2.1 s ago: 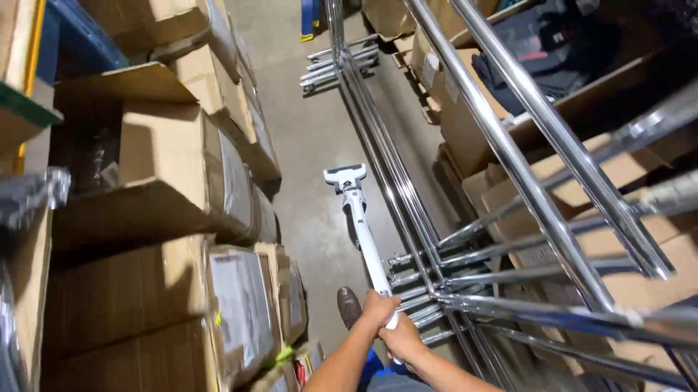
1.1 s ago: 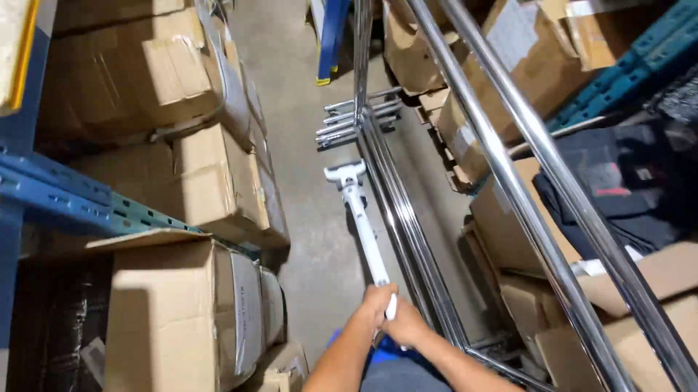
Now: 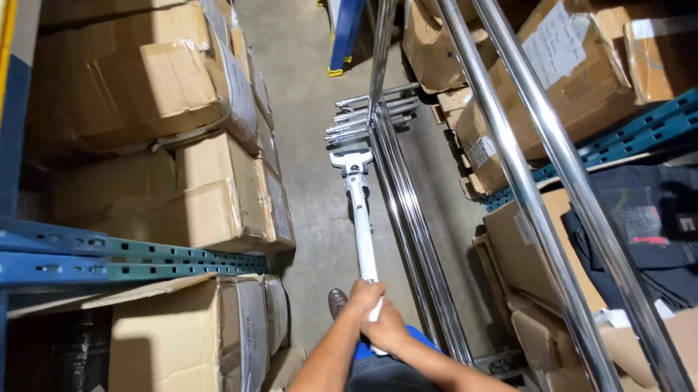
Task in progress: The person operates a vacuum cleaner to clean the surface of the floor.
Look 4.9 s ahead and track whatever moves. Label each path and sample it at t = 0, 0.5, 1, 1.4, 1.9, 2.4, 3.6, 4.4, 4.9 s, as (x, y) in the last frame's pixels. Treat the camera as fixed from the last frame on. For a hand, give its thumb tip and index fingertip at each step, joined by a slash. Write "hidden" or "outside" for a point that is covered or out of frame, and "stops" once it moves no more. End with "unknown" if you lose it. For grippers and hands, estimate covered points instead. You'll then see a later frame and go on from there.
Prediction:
white stick vacuum cleaner: (362, 223) (357, 232) (334, 213) (341, 188) (346, 196) (358, 218) (399, 193) (464, 199) (445, 183)
left hand: (382, 288)/(380, 290) (358, 313)/(349, 307) (318, 285)/(315, 273) (321, 251)/(314, 245) (345, 233)/(346, 248) (353, 234)/(363, 243) (392, 214)/(408, 226) (453, 218)/(466, 230) (452, 214)/(475, 229)
right hand: (359, 321)/(372, 309) (336, 343)/(333, 341) (292, 305)/(289, 305) (290, 269)/(286, 265) (316, 277)/(325, 270) (337, 300)/(343, 295) (433, 323)/(425, 313) (475, 287)/(474, 281) (481, 264)/(476, 262)

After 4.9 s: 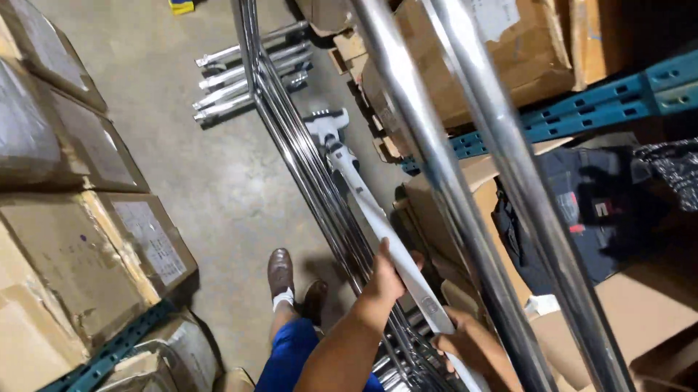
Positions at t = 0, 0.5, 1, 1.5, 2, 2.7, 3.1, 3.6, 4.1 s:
white stick vacuum cleaner: (371, 209) (366, 194) (391, 232) (391, 258) (401, 298) (444, 374) outside outside outside
left hand: (383, 240)/(409, 249) (392, 210)/(406, 229) (408, 266)/(436, 278) (407, 284)/(426, 298) (409, 307)/(411, 315) (465, 391)/outside outside outside outside
right hand: (437, 344)/(427, 329) (431, 316)/(429, 303) (469, 362)/(474, 333) outside/(463, 391) outside outside outside outside outside

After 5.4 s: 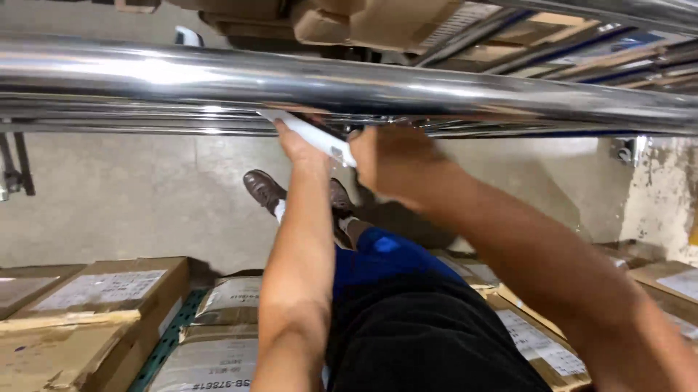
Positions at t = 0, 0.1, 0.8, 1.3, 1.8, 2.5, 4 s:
white stick vacuum cleaner: (292, 123) (275, 129) (168, 118) (152, 203) (184, 251) (26, 307) outside
left hand: (278, 112)/(305, 107) (256, 115)/(280, 112) (205, 122)/(227, 134) (197, 192)/(224, 195) (229, 232)/(248, 230) (119, 281)/(148, 272) outside
right hand: (367, 166)/(374, 165) (334, 162)/(334, 163) (276, 219)/(288, 189) (314, 272)/(315, 236) (308, 283)/(308, 259) (138, 338)/(153, 309) outside

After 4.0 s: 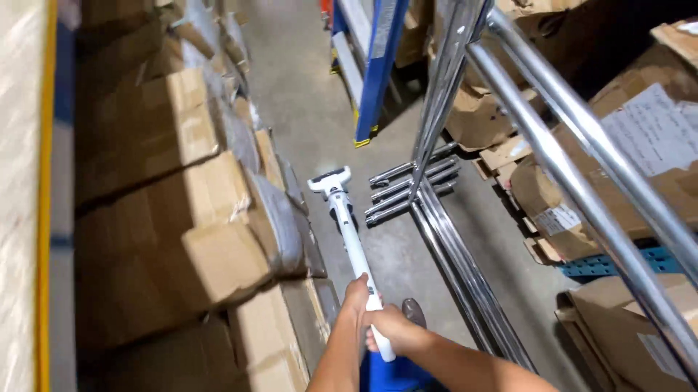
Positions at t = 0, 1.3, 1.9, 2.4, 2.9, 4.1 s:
white stick vacuum cleaner: (351, 241) (275, 75) (265, 9) outside outside outside
left hand: (364, 273)/(373, 284) (297, 107)/(301, 119) (274, 27)/(279, 51) outside/(260, 9) outside outside
right hand: (365, 324)/(366, 323) (278, 122)/(282, 118) (265, 43)/(273, 52) outside outside outside

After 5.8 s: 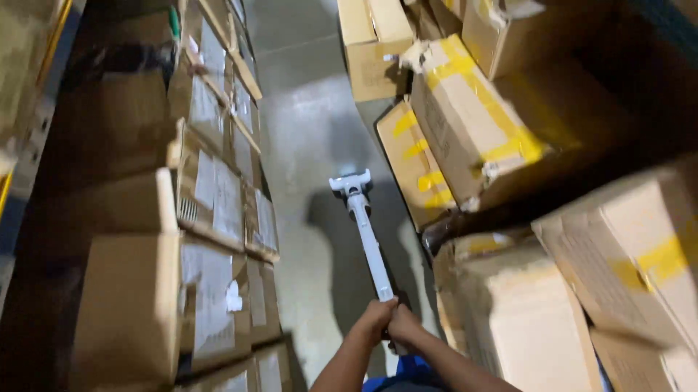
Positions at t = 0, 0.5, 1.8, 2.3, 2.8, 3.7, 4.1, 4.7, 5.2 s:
white stick vacuum cleaner: (369, 242) (349, 158) (311, 13) outside outside outside outside outside outside
left hand: (397, 298)/(398, 308) (372, 204)/(375, 215) (328, 50)/(329, 58) (312, 13)/(314, 21) outside outside outside outside outside
right hand: (374, 328)/(376, 319) (350, 221)/(353, 219) (309, 44)/(312, 47) (293, 2)/(296, 5) outside outside outside outside outside

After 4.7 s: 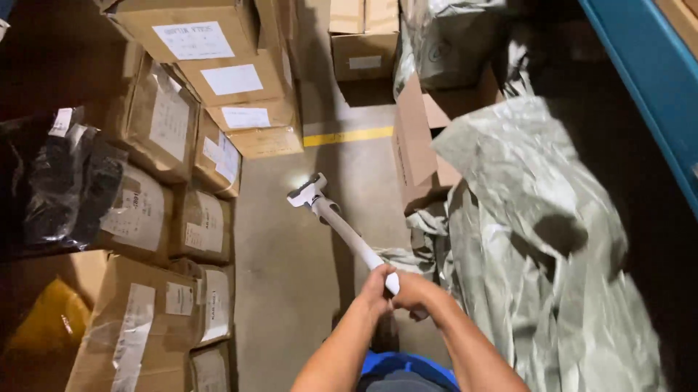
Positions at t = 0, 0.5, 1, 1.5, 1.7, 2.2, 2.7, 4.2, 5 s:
white stick vacuum cleaner: (346, 231) (319, 153) (287, 113) (275, 118) (272, 142) (274, 225) (266, 274) outside outside
left hand: (397, 268)/(400, 274) (389, 138)/(394, 145) (331, 61)/(342, 66) (304, 62)/(310, 63) (289, 85)/(293, 84) (264, 163)/(272, 159) (251, 212)/(252, 207) (258, 370)/(267, 368) outside
right hand: (387, 318)/(391, 291) (381, 148)/(388, 147) (364, 51)/(361, 63) (321, 39)/(322, 48) (303, 61)/(306, 72) (277, 134)/(271, 139) (254, 179)/(257, 189) (281, 346)/(277, 356) outside

